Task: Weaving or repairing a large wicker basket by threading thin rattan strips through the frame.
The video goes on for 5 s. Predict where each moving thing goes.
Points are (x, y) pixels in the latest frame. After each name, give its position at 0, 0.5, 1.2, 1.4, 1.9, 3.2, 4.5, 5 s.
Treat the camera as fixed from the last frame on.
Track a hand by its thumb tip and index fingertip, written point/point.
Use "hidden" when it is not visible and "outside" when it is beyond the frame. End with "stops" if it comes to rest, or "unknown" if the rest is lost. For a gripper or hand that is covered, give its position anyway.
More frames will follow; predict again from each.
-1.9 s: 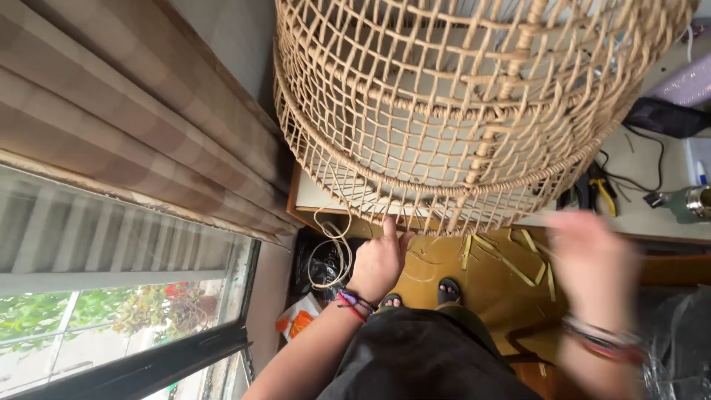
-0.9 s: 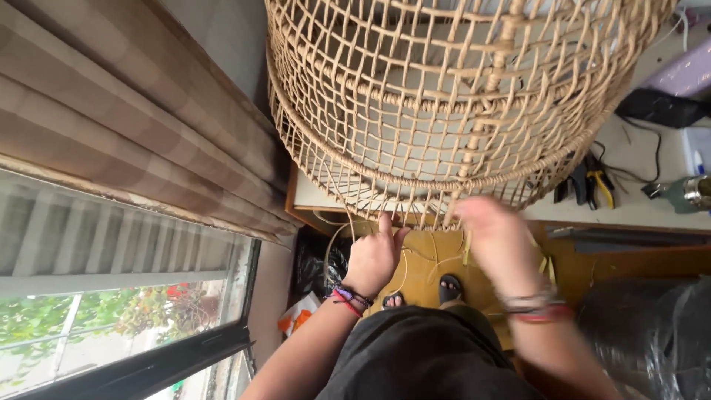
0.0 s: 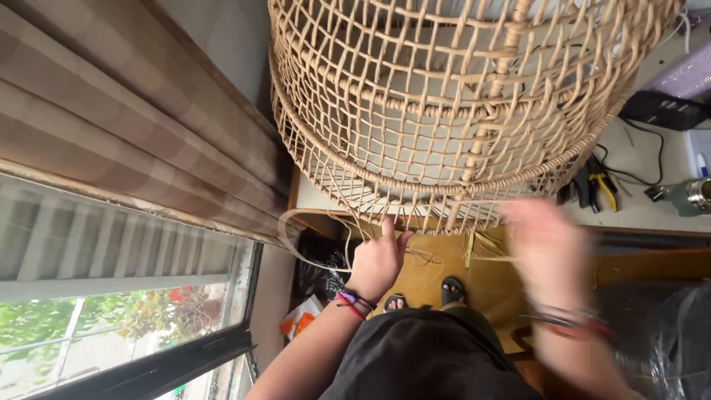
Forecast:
long thin rattan strip: (472, 209) (526, 211) (448, 215) (529, 214) (496, 221) (458, 219) (506, 220) (460, 236)
right hand: (527, 227)/(505, 205) (576, 209)/(577, 212) (469, 217)/(466, 209) (581, 216)/(569, 227) (534, 228)/(528, 235) (490, 220)/(479, 213) (547, 220)/(561, 216) (493, 215)/(485, 218)

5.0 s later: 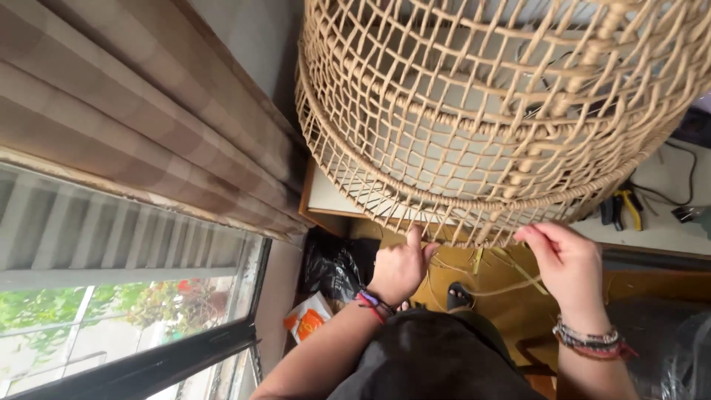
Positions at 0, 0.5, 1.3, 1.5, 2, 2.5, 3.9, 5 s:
large woven wicker basket: (494, 117) (483, 120) (472, 124) (471, 125) (477, 127) (483, 128) (499, 129) (504, 122)
long thin rattan strip: (489, 250) (425, 266) (395, 243) (396, 244) (407, 247) (417, 250) (520, 267) (519, 241)
left hand: (438, 246)/(418, 230) (362, 230)/(359, 224) (343, 195)/(361, 178) (344, 195)/(362, 178) (347, 197)/(361, 180) (345, 197)/(361, 178) (470, 257)/(478, 237) (542, 284)/(538, 284)
right hand: (527, 230)/(518, 233) (507, 230)/(535, 259) (528, 228)/(532, 246) (530, 230)/(533, 244) (521, 218)/(546, 249) (514, 221)/(543, 249) (534, 287)/(539, 291) (520, 279)/(514, 249)

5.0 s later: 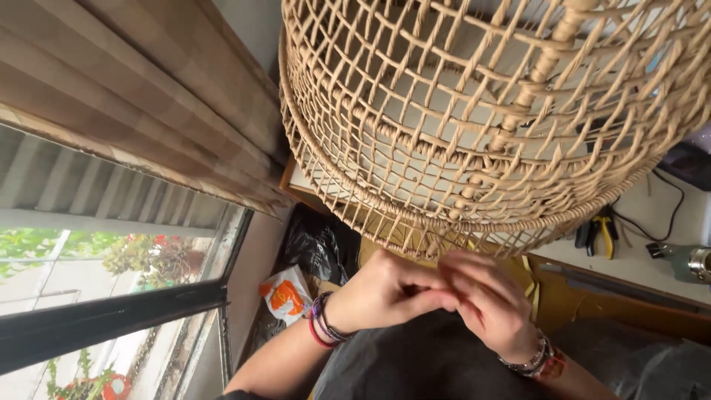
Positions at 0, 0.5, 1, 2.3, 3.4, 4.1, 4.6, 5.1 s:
long thin rattan strip: (447, 261) (428, 291) (437, 327) (430, 321) (419, 270) (402, 292) (400, 306) (422, 292)
left hand: (453, 308)/(453, 306) (394, 246)/(425, 252) (402, 316)/(433, 318) (370, 384)/(392, 377) (420, 267)/(418, 277) (402, 248)/(424, 268) (399, 268)/(430, 268) (393, 314)/(412, 332)
right hand: (442, 297)/(443, 268) (458, 311)/(457, 325) (479, 317)/(461, 345) (442, 307)/(413, 287) (465, 261)/(442, 275) (406, 336)/(408, 353) (417, 344)/(415, 359) (430, 315)/(406, 321)

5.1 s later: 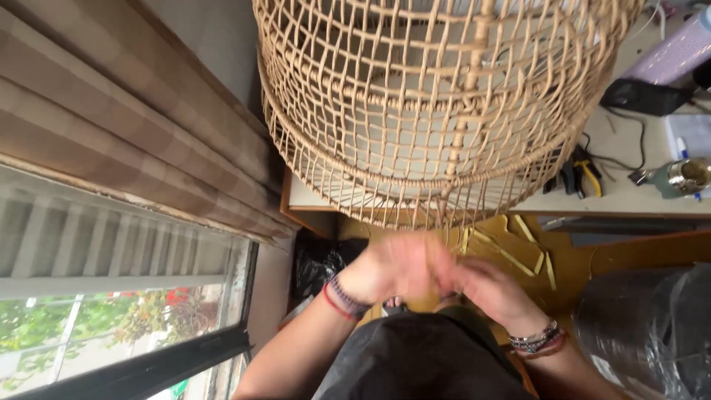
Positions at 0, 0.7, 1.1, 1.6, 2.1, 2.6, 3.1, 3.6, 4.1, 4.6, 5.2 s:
long thin rattan strip: (444, 244) (432, 265) (443, 250) (431, 274) (420, 253) (443, 232) (449, 218) (445, 231) (444, 234) (453, 235) (400, 236)
left hand: (425, 265)/(447, 278) (419, 253)/(447, 246) (425, 260)/(434, 261) (422, 259)/(440, 259) (407, 226)/(440, 249) (426, 211)/(435, 226) (427, 209)/(437, 216) (438, 213)/(447, 217) (426, 231)/(433, 237) (441, 208)/(443, 215) (379, 199)/(388, 214)
right hand: (457, 268)/(437, 282) (461, 294)/(468, 320) (468, 269)/(468, 297) (451, 310)/(455, 328) (473, 263)/(470, 251) (462, 203)/(465, 202) (462, 221)/(448, 221) (465, 208)/(454, 196) (458, 194)/(454, 199) (461, 192)/(454, 198) (418, 216)/(417, 214)

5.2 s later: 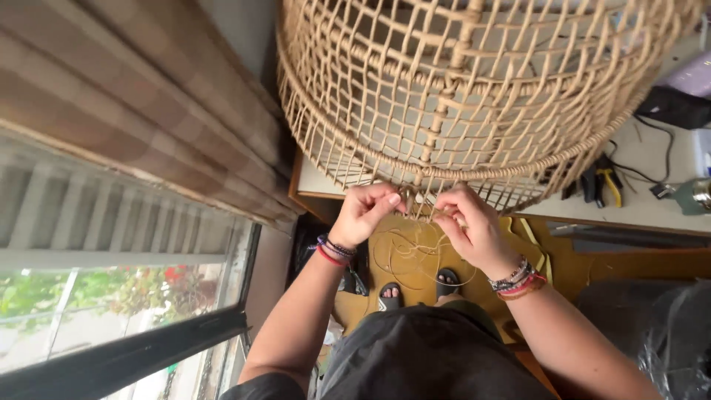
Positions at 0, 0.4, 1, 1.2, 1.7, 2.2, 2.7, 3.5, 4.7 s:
large woven wicker basket: (472, 94) (450, 101) (441, 111) (439, 110) (440, 113) (445, 108) (445, 108) (450, 98) (486, 95)
long thin rattan strip: (420, 233) (396, 241) (404, 244) (406, 244) (410, 246) (392, 250) (412, 253) (400, 218) (463, 228)
left hand: (402, 193)/(410, 210) (380, 199)/(380, 200) (395, 196)/(384, 209) (395, 196)/(386, 213) (398, 198)/(394, 219) (361, 219)/(358, 225) (410, 259)/(411, 263) (387, 206)/(381, 205) (470, 240)/(461, 240)
right hand: (438, 214)/(438, 212) (423, 217)/(413, 224) (423, 217)/(410, 221) (423, 216)/(410, 222) (422, 220)/(412, 226) (433, 226)/(424, 242) (426, 243)/(414, 244) (425, 220)/(421, 213) (484, 247)/(476, 228)

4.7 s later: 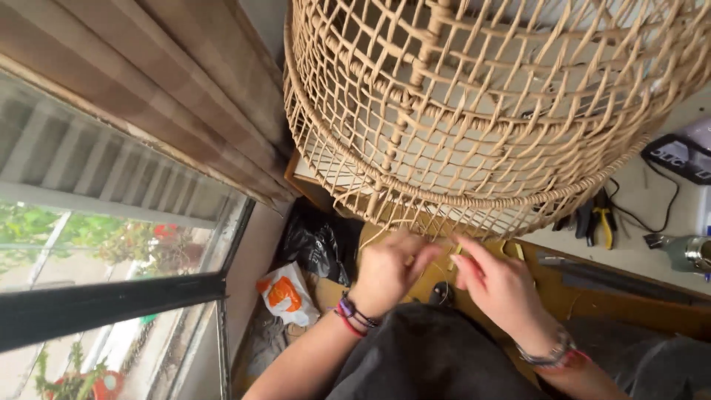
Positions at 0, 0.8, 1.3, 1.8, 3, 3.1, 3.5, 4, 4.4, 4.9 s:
large woven wicker basket: (483, 111) (494, 103) (500, 104) (521, 99) (554, 98) (556, 97) (538, 97) (550, 93) (529, 97) (517, 86)
long thin rattan strip: (439, 240) (462, 240) (466, 236) (482, 231) (543, 220) (565, 227) (530, 211) (627, 200) (537, 212) (488, 228)
left hand: (440, 254)/(434, 251) (474, 247)/(460, 250) (470, 233)/(449, 229) (495, 233)/(485, 254) (543, 233)/(515, 233) (561, 241)/(536, 228) (560, 222)/(553, 239) (557, 239)/(548, 229) (518, 238)/(523, 222) (457, 229)/(454, 218)
right hand: (457, 263)/(452, 242) (486, 256)/(479, 239) (489, 245)/(487, 241) (510, 240)/(497, 210) (581, 235)/(574, 234) (613, 237)/(603, 245) (572, 223)/(549, 204) (696, 183)/(676, 183) (576, 192)/(590, 205) (589, 227)/(569, 224)

